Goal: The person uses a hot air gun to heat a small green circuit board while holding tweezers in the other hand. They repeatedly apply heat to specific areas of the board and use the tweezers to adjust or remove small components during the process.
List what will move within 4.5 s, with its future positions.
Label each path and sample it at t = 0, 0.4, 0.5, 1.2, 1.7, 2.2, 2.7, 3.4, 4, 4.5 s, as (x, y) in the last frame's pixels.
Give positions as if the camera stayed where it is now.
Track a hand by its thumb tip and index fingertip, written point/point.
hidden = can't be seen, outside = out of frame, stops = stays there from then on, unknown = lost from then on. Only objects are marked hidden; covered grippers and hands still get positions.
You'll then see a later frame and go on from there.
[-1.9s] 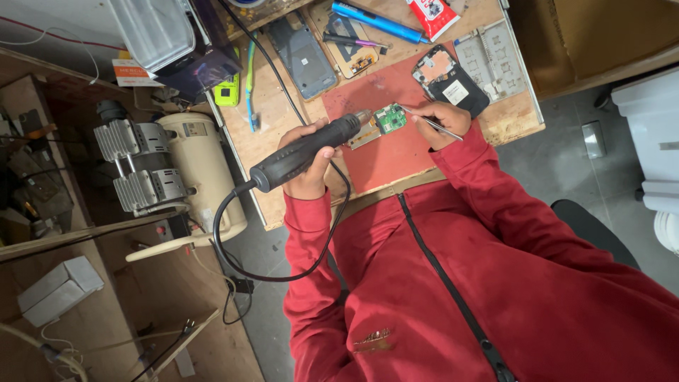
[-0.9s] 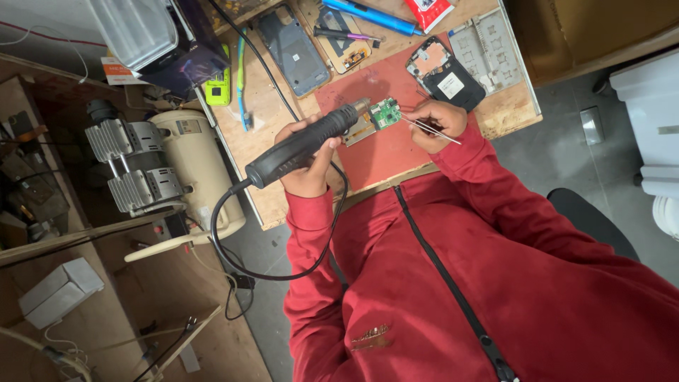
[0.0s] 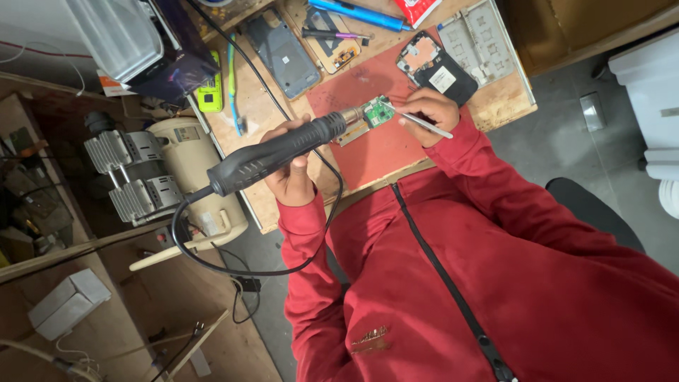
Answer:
black hot air gun: (278, 152) (295, 149) (301, 145) (302, 139) (296, 140) (298, 137) (305, 136) (289, 139) (293, 138) (295, 135)
metal tweezers: (424, 124) (428, 107) (431, 104) (428, 106) (427, 106) (429, 104) (428, 104) (425, 103) (428, 105) (422, 104)
left hand: (303, 156)/(284, 131) (318, 155)/(305, 130) (321, 155)/(310, 130) (338, 141)/(317, 122) (329, 139)/(313, 124) (330, 139)/(305, 119) (337, 138)/(316, 120) (318, 139)/(299, 120) stops
right hand: (403, 121)/(401, 109) (406, 111)/(406, 107) (407, 109)/(407, 107) (406, 110)/(406, 107) (406, 110)/(406, 106) (406, 107)/(404, 106) (406, 108)/(404, 104) stops

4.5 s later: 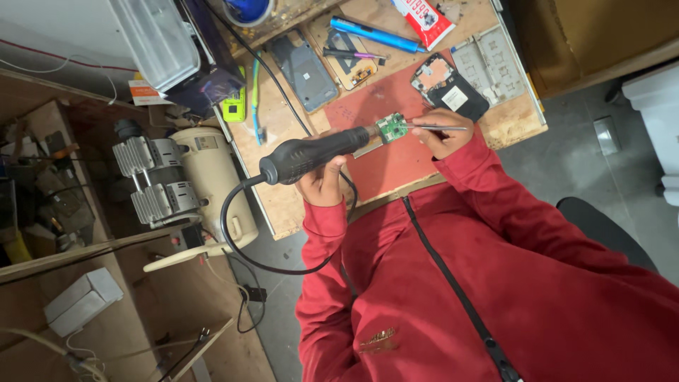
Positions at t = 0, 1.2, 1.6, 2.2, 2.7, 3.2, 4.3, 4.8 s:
metal tweezers: (435, 127) (434, 143) (435, 144) (434, 142) (434, 143) (427, 152) (399, 166) (399, 165)
right hand: (415, 133)/(415, 123) (410, 139)/(420, 136) (412, 139)/(420, 137) (412, 137)/(422, 135) (414, 139)/(423, 137) (408, 151)/(416, 147) (385, 172)/(388, 164) (383, 169)/(389, 162)

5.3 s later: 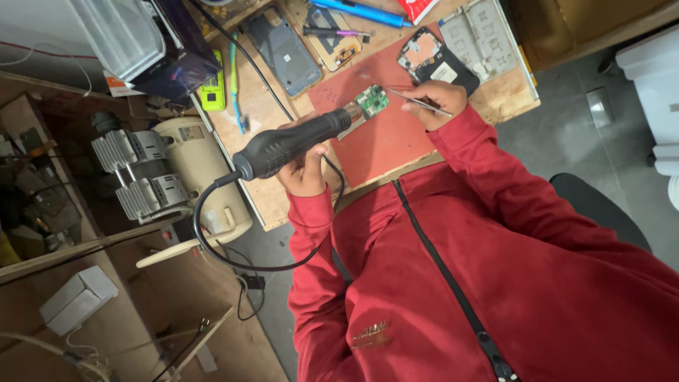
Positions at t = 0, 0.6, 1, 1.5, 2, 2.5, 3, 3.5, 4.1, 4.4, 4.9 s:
black hot air gun: (293, 142) (295, 145) (295, 143) (297, 142) (300, 141) (299, 142) (298, 141) (300, 142) (309, 137) stops
left hand: (322, 145)/(298, 125) (325, 146)/(301, 126) (326, 144)/(301, 126) (326, 141)/(302, 124) (328, 140)/(312, 125) (329, 142)/(304, 123) (327, 142)/(302, 123) (328, 141)/(307, 125) (337, 138)/(312, 121) (343, 137)/(311, 121) (343, 134)/(314, 123)

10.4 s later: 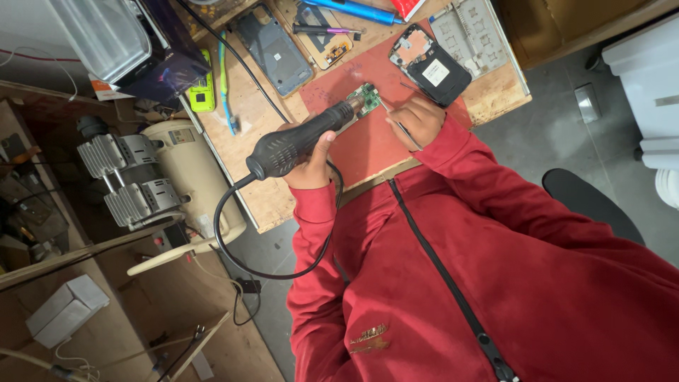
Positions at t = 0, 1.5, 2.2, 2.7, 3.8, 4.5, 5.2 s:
metal tweezers: (400, 124) (435, 103) (430, 99) (423, 108) (416, 118) stops
right hand: (393, 119)/(393, 115) (430, 106)/(427, 99) (423, 106)/(420, 94) (409, 111)/(412, 107) (400, 119)/(409, 114) stops

